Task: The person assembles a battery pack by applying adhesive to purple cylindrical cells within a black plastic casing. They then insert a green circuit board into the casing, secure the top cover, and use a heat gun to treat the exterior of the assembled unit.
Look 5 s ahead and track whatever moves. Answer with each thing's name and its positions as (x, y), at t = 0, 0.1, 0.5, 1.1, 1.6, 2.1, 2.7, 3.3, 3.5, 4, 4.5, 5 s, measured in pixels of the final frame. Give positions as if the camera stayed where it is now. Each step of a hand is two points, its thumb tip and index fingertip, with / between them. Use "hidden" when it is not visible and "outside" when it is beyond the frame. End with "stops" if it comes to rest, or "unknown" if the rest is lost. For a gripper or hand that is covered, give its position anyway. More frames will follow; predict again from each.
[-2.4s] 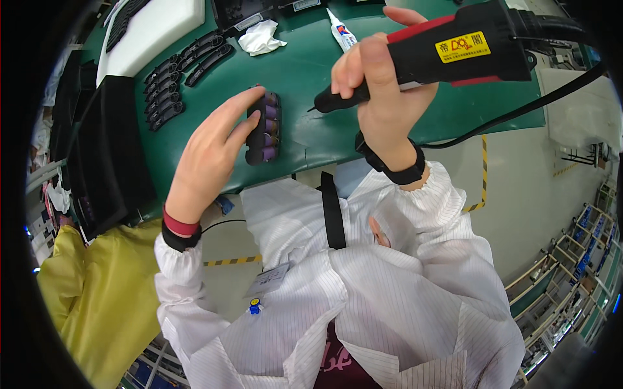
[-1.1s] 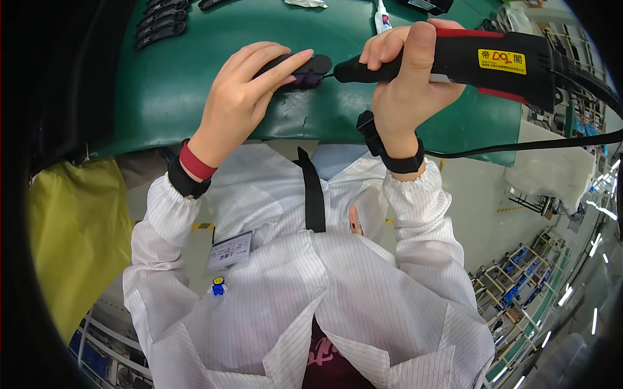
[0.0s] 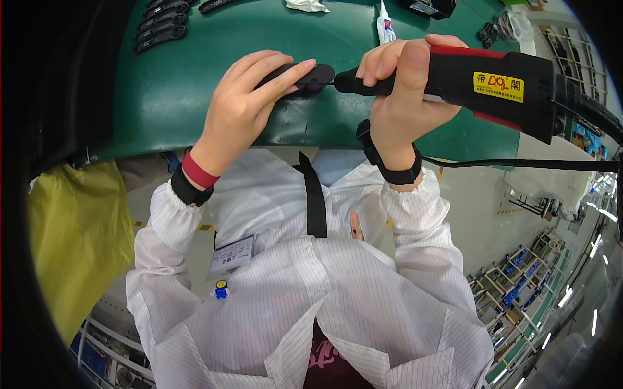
black and red electric screwdriver: (458, 81) (457, 80) (459, 76) (456, 78) (453, 73) (452, 66) (447, 54) (446, 49) (445, 50) (438, 60) (500, 111) (450, 60)
right hand: (415, 44)/(428, 31) (414, 42)/(427, 30) (415, 39)/(428, 27) (407, 49)/(425, 26) (396, 51)/(410, 29) (391, 45)/(403, 25) (367, 34)/(404, 25) (364, 31)/(401, 24) (363, 30)/(401, 23) (365, 34)/(397, 19) (453, 63)/(478, 51) (370, 38)/(405, 21)

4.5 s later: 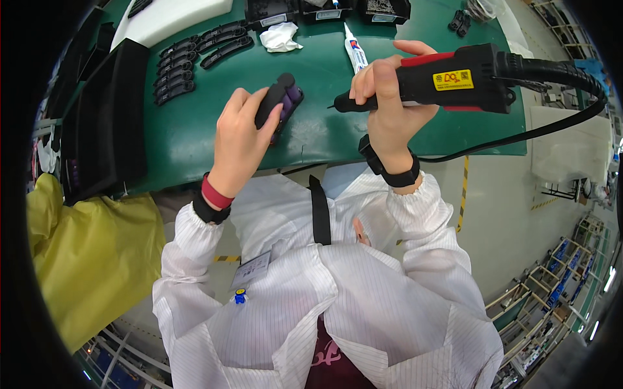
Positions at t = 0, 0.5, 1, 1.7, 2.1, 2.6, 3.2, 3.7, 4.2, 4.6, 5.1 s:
black battery pack with purple cells: (278, 107) (282, 106) (276, 120) (277, 115) (277, 122) (274, 131) (268, 144) (276, 119) (274, 123) (270, 145) (275, 137)
black and red electric screwdriver: (433, 83) (380, 58) (355, 59) (360, 67) (351, 66) (335, 80) (304, 70) (357, 59) (347, 58) (307, 79) (296, 60)
left hand: (275, 107)/(269, 86) (276, 102)/(272, 73) (270, 107)/(263, 94) (272, 108)/(267, 90) (271, 112)/(266, 92) (271, 112)/(269, 94) (259, 114)/(264, 114) (266, 103)/(272, 97) (266, 105)/(268, 96) (263, 110)/(268, 107) (261, 105)/(267, 112)
right hand: (368, 60)/(395, 40) (304, 67)/(330, 43) (283, 75)/(309, 48) (285, 82)/(310, 52) (277, 88)/(298, 55) (270, 109)/(277, 54) (268, 105)/(279, 66) (292, 79)/(303, 63) (285, 81)/(296, 63) (272, 109)/(272, 71) (264, 100)/(279, 61)

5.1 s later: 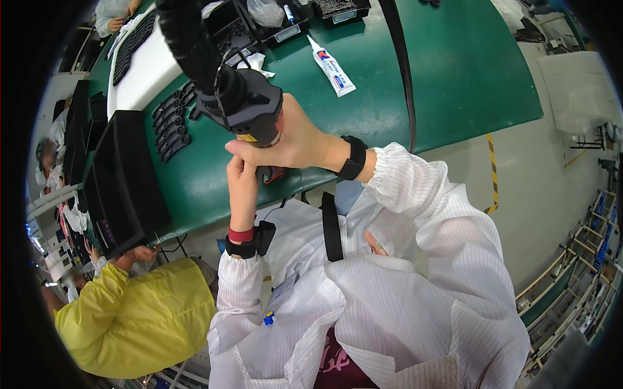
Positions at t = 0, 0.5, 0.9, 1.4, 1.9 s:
black and red electric screwdriver: (248, 109) (253, 103) (252, 90) (252, 90) (251, 106)
right hand: (232, 156)/(232, 116) (232, 151)/(235, 112) (228, 144)/(239, 105) (227, 141)/(242, 103) (227, 148)/(241, 108)

